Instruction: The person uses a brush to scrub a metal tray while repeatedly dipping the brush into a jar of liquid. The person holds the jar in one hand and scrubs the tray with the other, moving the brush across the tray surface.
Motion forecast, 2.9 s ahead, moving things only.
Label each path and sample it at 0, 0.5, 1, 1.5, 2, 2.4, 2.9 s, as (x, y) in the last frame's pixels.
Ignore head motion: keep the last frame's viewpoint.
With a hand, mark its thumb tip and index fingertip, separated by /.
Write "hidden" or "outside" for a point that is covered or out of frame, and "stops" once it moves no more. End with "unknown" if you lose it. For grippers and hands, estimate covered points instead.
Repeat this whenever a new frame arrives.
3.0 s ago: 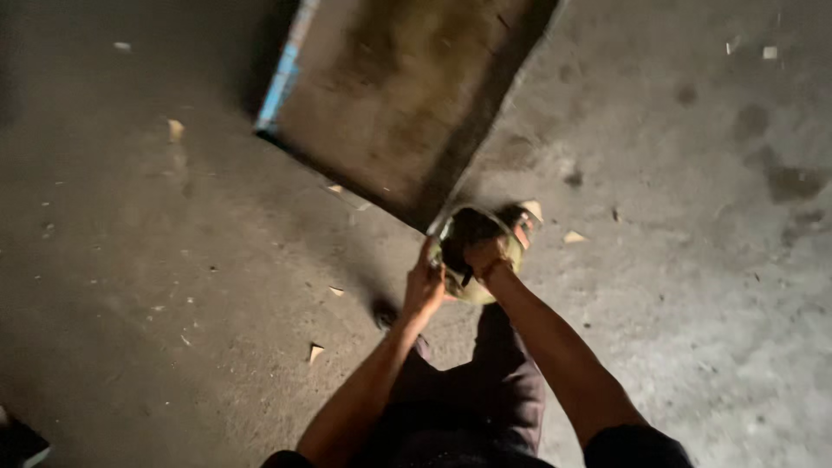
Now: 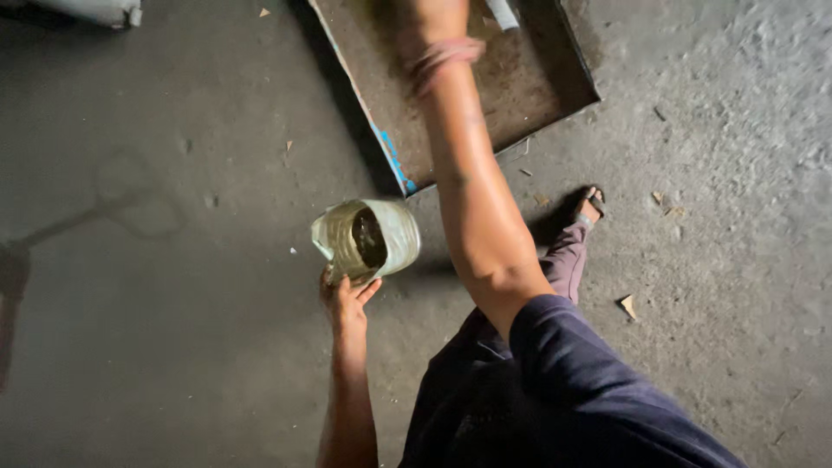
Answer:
cut-open translucent plastic jar: (367, 239) (379, 232) (378, 236) (407, 197) (409, 168) (425, 130) (409, 113)
black-handled paintbrush: hidden (469, 30) (395, 4) outside (396, 14) (432, 142) (457, 18)
left hand: (343, 271)/(332, 261) (356, 262)/(340, 253) (360, 268)/(347, 259) (387, 216)/(378, 213) (400, 200)/(383, 192) (412, 170)/(391, 152) (400, 142)/(381, 130)

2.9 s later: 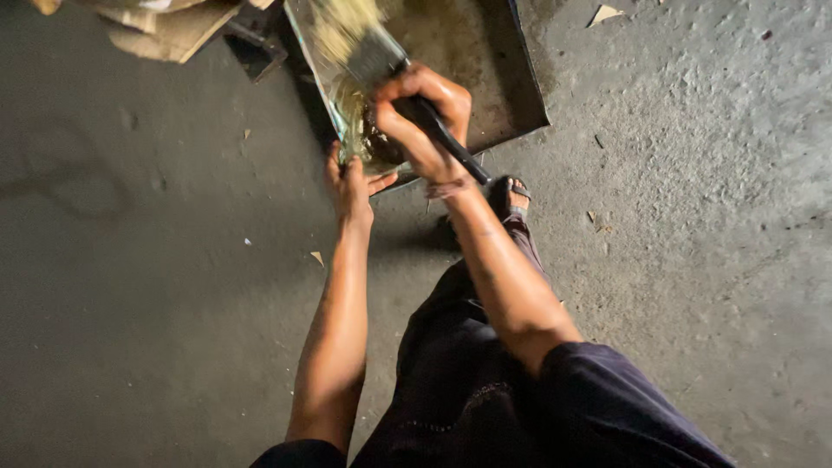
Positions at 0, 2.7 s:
cut-open translucent plastic jar: (364, 127) (401, 191)
black-handled paintbrush: (397, 81) (389, 31)
left hand: (354, 156)/(336, 141) (405, 211)/(391, 214)
right hand: (378, 99)/(389, 90) (341, 52)/(334, 54)

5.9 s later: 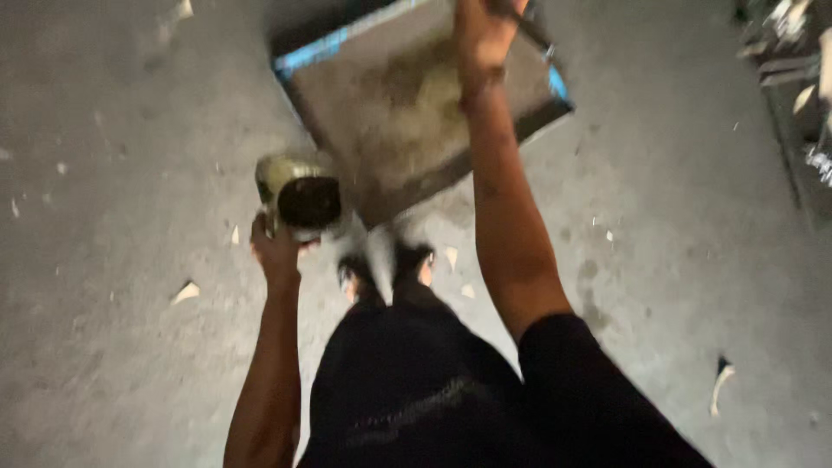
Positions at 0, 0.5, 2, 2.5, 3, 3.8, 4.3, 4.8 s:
cut-open translucent plastic jar: (302, 192) (333, 145) (366, 143) (374, 139) (385, 125) (425, 111) (390, 132) (386, 144)
black-handled paintbrush: hidden (473, 19) hidden hidden outside (511, 75) outside (571, 33)
left hand: (285, 220)/(265, 209) (304, 170)/(293, 151) (350, 176)/(327, 161) (357, 165)/(337, 152) (360, 159)/(344, 139) (390, 144)/(373, 116) (366, 161)/(347, 138) (363, 178)/(348, 153)

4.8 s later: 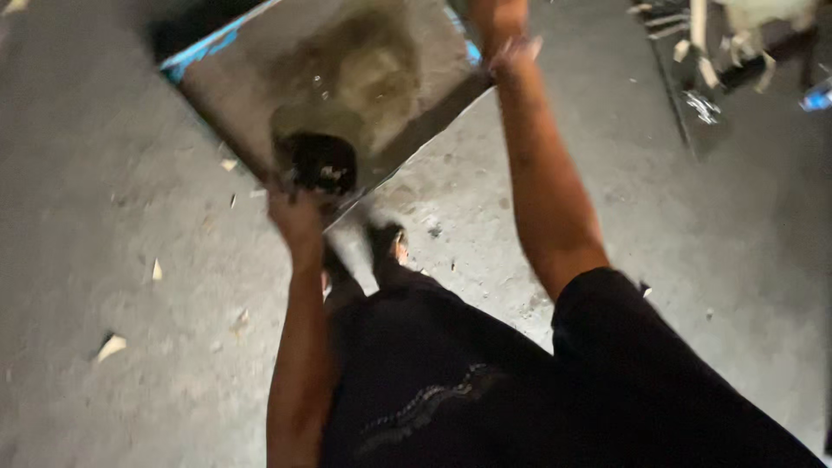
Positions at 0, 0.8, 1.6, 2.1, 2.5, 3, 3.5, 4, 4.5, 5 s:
cut-open translucent plastic jar: (317, 151) (219, 132) (150, 67) (128, 33) (129, 2) (106, 16) outside outside (127, 10) outside
black-handled paintbrush: (495, 15) (471, 84) (433, 155) (417, 161) (365, 164) (333, 160) (331, 169) (336, 177) (334, 172) (317, 160)
left hand: (299, 192)/(275, 166) (209, 169)/(190, 156) (108, 68)/(96, 60) (80, 27)/(86, 25) (83, 11)/outside (62, 25)/(56, 6) outside outside (82, 15)/outside outside
right hand: (447, 2)/outside (453, 76)/(458, 74) (415, 140)/(425, 146) (400, 147)/(409, 152) (359, 143)/(363, 150) (333, 137)/(338, 151) (330, 147)/(335, 161) (335, 154)/(341, 168) (332, 150)/(339, 163) (315, 139)/(318, 154)

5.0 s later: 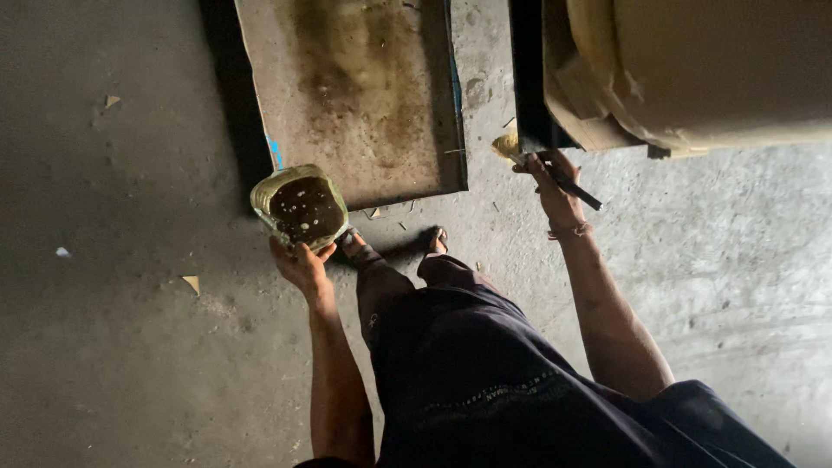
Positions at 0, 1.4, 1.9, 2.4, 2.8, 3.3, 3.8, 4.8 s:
cut-open translucent plastic jar: (300, 208) (318, 203) (308, 208) (311, 213) (314, 218) (350, 198) (457, 183) (547, 120)
black-handled paintbrush: (543, 166) (530, 155) (480, 116) (465, 66) (434, 70) (410, 206) (469, 198) (483, 138)
left hand: (299, 236)/(269, 226) (320, 234)/(291, 226) (309, 236)/(279, 227) (309, 241)/(273, 233) (311, 249)/(279, 236) (348, 225)/(311, 206) (443, 213)/(416, 190) (529, 150)/(508, 123)
right hand: (532, 158)/(528, 161) (514, 146)/(516, 141) (464, 118)/(472, 110) (466, 65)/(462, 36) (408, 38)/(418, 14) (396, 219)/(395, 208) (461, 206)/(453, 181) (495, 155)/(486, 139)

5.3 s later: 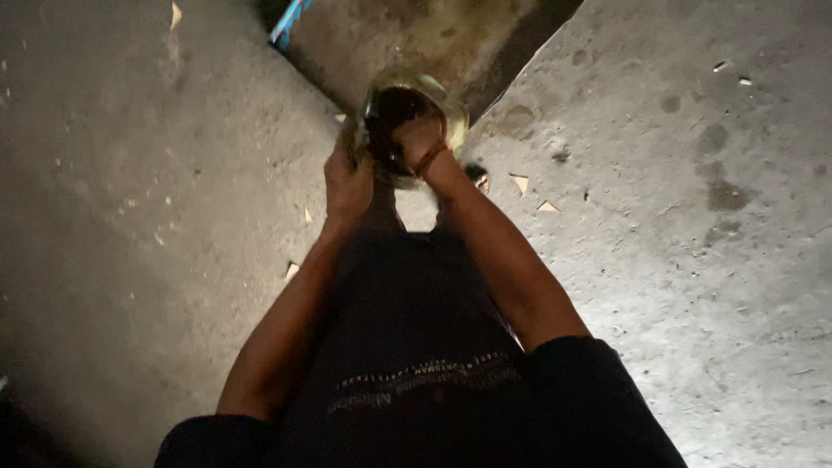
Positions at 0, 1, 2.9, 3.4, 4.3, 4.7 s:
cut-open translucent plastic jar: (412, 127) (450, 118) (322, 149) (331, 147) (354, 138) (356, 146)
black-handled paintbrush: (403, 135) (427, 129) hidden outside outside outside
left hand: (362, 155)/(350, 116) (393, 135)/(384, 95) (301, 182)/(290, 163) (326, 189)/(305, 174) (347, 184)/(324, 171) (352, 192)/(327, 179)
right hand: (391, 149)/(391, 139) (410, 137)/(411, 115) unknown

